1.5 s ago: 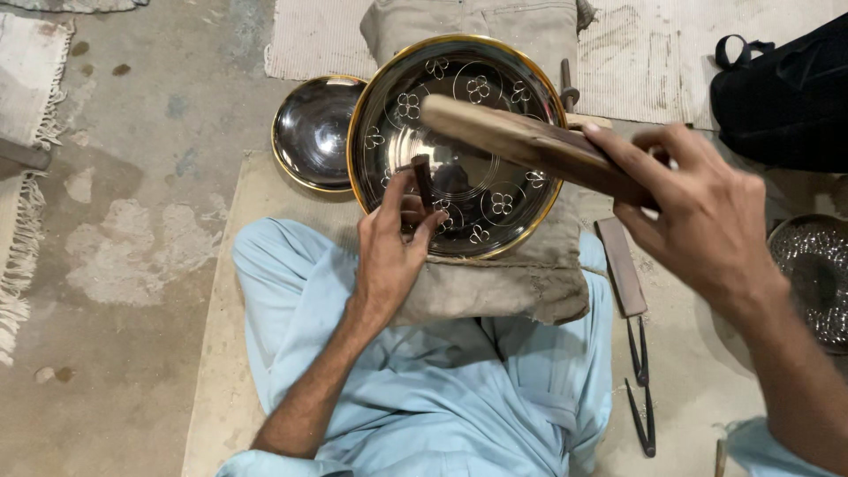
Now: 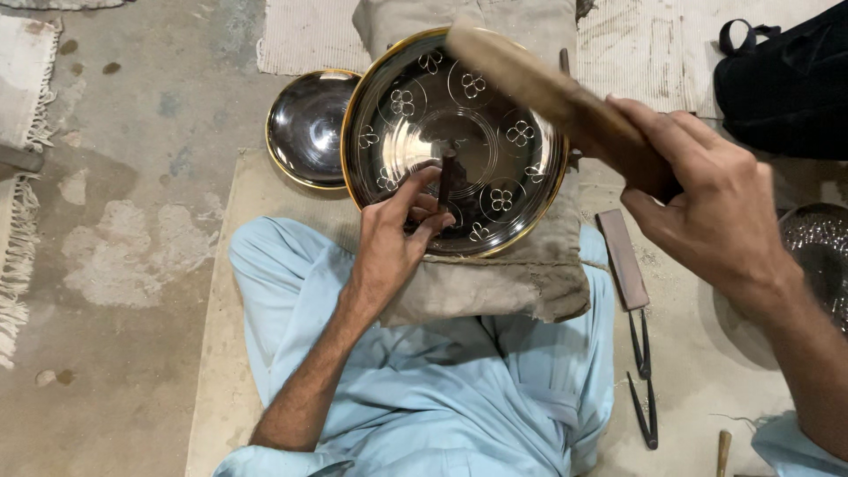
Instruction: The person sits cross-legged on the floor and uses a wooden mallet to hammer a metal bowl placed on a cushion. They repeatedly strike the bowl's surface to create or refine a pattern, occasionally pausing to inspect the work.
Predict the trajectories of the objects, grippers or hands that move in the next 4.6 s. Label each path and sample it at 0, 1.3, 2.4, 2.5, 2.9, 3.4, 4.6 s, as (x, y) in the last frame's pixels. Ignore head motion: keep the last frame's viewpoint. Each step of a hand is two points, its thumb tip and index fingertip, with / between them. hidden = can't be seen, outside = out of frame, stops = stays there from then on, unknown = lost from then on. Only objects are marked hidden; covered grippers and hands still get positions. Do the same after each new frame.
wooden mallet stick: (576, 117) (619, 302) (594, 301) (615, 281) (591, 149) (542, 212) (627, 234)
small dark metal chisel: (445, 183) (469, 218) (450, 202) (387, 178) (343, 158) (361, 183) (486, 194)
large flower-engraved metal bowl: (454, 143) (454, 143) (454, 143) (454, 143) (458, 147) (476, 152) (475, 149)
left hand: (451, 217)/(440, 169) (459, 240)/(496, 204) (443, 223)/(471, 191) (410, 197)/(409, 164) (358, 167)/(364, 156) (379, 183)/(378, 174) (465, 220)/(489, 173)
right hand: (628, 190)/(623, 105) (593, 330)/(622, 258) (563, 343)/(599, 305) (574, 320)/(605, 282) (557, 192)/(590, 138) (547, 267)/(566, 212) (609, 282)/(648, 237)

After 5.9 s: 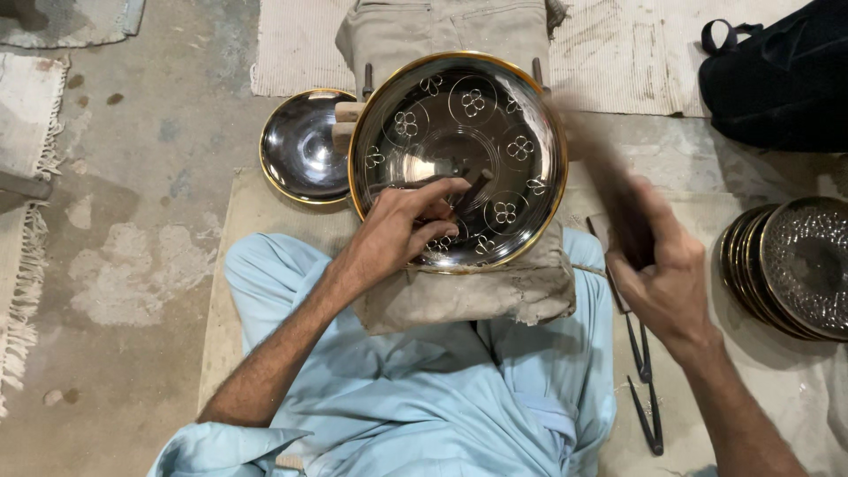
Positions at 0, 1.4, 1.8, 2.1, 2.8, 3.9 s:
wooden mallet stick: (615, 205) (587, 251) (575, 275) (607, 248) (611, 221) (654, 226)
small dark metal chisel: (470, 193) (474, 219) (484, 240) (464, 208) (465, 209) (473, 206)
left hand: (455, 229)/(467, 182) (454, 241)/(492, 204) (458, 238)/(500, 219) (458, 235)/(479, 188) stops
right hand: (617, 239)/(639, 173) (602, 286)/(617, 241) (591, 302)/(599, 263) (600, 294)/(626, 241) (623, 256)/(636, 205) (623, 290)/(650, 245)

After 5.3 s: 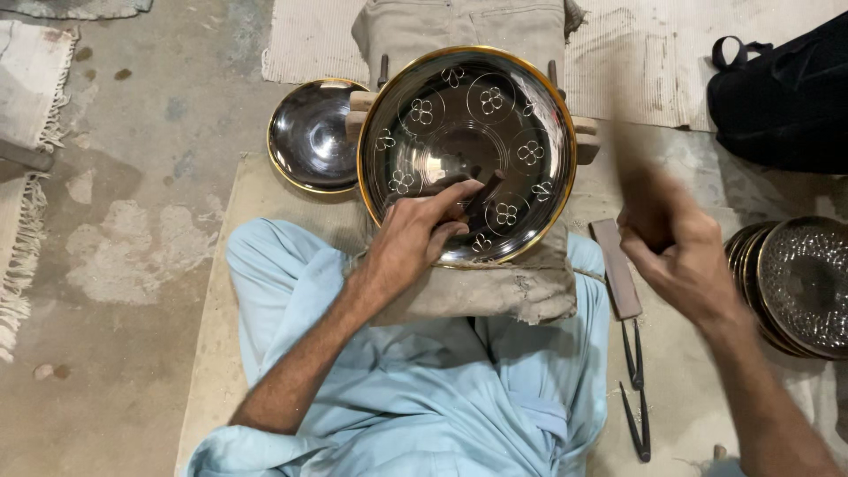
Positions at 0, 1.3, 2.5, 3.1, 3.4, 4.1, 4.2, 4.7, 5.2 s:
wooden mallet stick: (639, 172) (548, 114) (620, 164) (588, 265) (609, 284) (593, 319) (611, 325) (572, 342) (631, 278)
small dark metal chisel: (482, 195) (425, 195) (474, 199) (488, 226) (486, 237) (497, 248) (500, 247) (494, 246) (488, 224)
left hand: (465, 226)/(477, 180) (446, 218)/(424, 183) (463, 235)/(472, 185) (464, 252)/(506, 212) (469, 251)/(509, 219) (460, 264)/(506, 231) (462, 263)/(507, 232) (458, 259)/(502, 229) (470, 245)/(509, 210)
right hand: (622, 233)/(644, 171) (576, 145)/(543, 84) (616, 224)/(638, 154) (605, 318)/(618, 259) (607, 329)/(635, 271) (580, 349)/(613, 300) (574, 354)/(589, 329) (552, 370)/(584, 321) (599, 332)/(644, 284)

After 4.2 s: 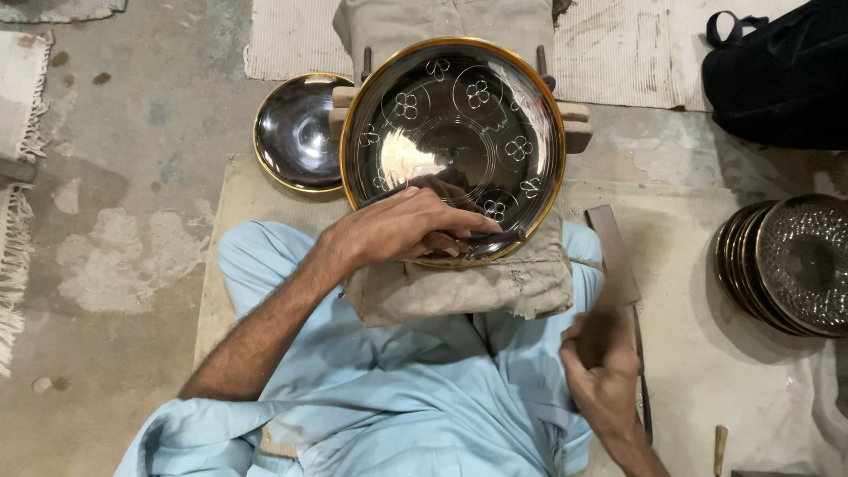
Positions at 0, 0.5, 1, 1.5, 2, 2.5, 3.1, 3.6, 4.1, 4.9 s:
wooden mallet stick: (607, 311) (569, 330) (625, 264) (624, 264) (632, 157) (593, 125) (544, 103) (545, 110) (591, 125) (584, 193)
small dark metal chisel: (490, 237) (484, 237) (477, 215) (481, 217) (462, 183) (451, 183) (429, 181) (439, 180) (451, 185) (460, 199)
left hand: (454, 256)/(497, 222) (449, 252)/(492, 219) (460, 236)/(497, 200) (461, 232)/(501, 202) (449, 220)/(458, 169) (444, 218)/(446, 167) (444, 214)/(421, 165) (446, 216)/(431, 165) (447, 219)/(445, 168) (456, 229)/(472, 177)
right hand: (571, 343)/(585, 316) (550, 360)/(580, 308) (595, 319)/(639, 269) (604, 302)/(625, 261) (612, 235)/(637, 155) (629, 194)/(620, 131) (624, 161)/(596, 87) (618, 158)/(592, 94) (634, 191)/(628, 115) (624, 237)/(618, 178)

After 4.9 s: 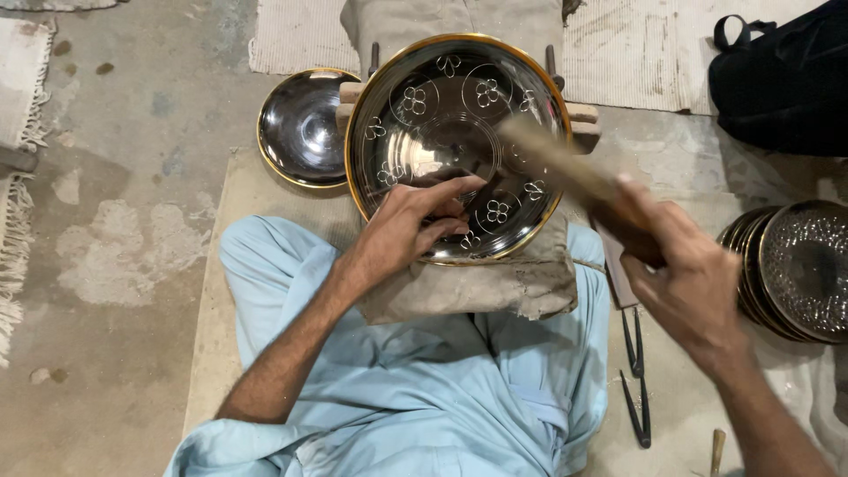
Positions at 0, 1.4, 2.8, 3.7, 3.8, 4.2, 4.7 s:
wooden mallet stick: (594, 196) (587, 276) (583, 292) (583, 243) (616, 224) (579, 176) (569, 114)
small dark metal chisel: (470, 199) (489, 225) (487, 226) (485, 212) (479, 205) (468, 184) (442, 175)
left hand: (465, 228)/(483, 177) (463, 239)/(503, 208) (469, 228)/(508, 207) (460, 229)/(499, 187) (456, 227)/(491, 181) (455, 217)/(463, 166) (443, 211)/(431, 161)
right hand: (632, 242)/(629, 183) (591, 330)/(614, 272) (581, 344)/(608, 297) (605, 304)/(615, 255) (616, 273)/(648, 225) (624, 236)/(613, 169) (627, 178)/(590, 101)

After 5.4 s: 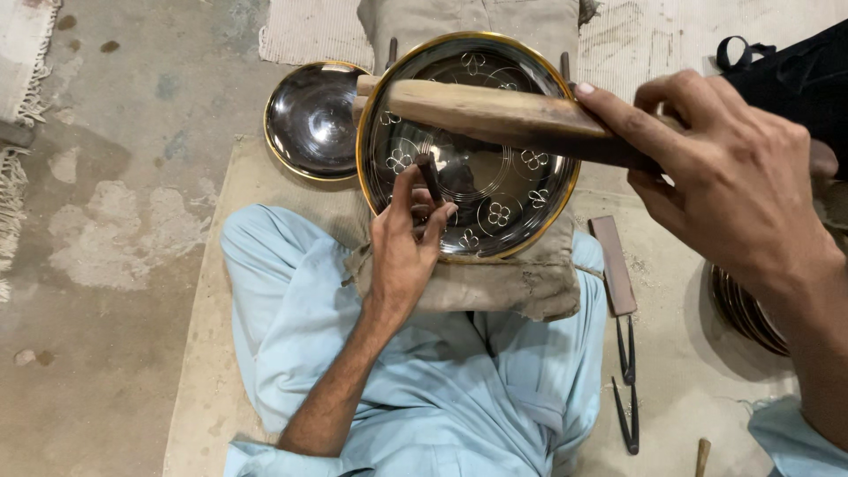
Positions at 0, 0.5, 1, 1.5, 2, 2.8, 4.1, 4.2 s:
wooden mallet stick: (570, 130) (547, 84) (574, 114) (597, 161) (596, 189) (639, 213) (633, 245) (632, 233)
small dark metal chisel: (432, 183) (434, 181) (449, 177) (472, 187) (492, 189) (495, 204) (492, 181) (497, 187)
left hand: (453, 206)/(430, 163) (454, 206)/(427, 162) (456, 210)/(442, 162) (465, 216)/(468, 165) (474, 222)/(488, 173) (472, 232)/(498, 184) (474, 213)/(497, 163) (476, 217)/(501, 168)
right hand: (631, 168)/(590, 102) (597, 141)/(576, 52) (649, 166)/(618, 85) (645, 191)/(617, 138) (636, 239)/(635, 173) (623, 256)/(653, 201) (627, 288)/(656, 236) (619, 287)/(653, 236)

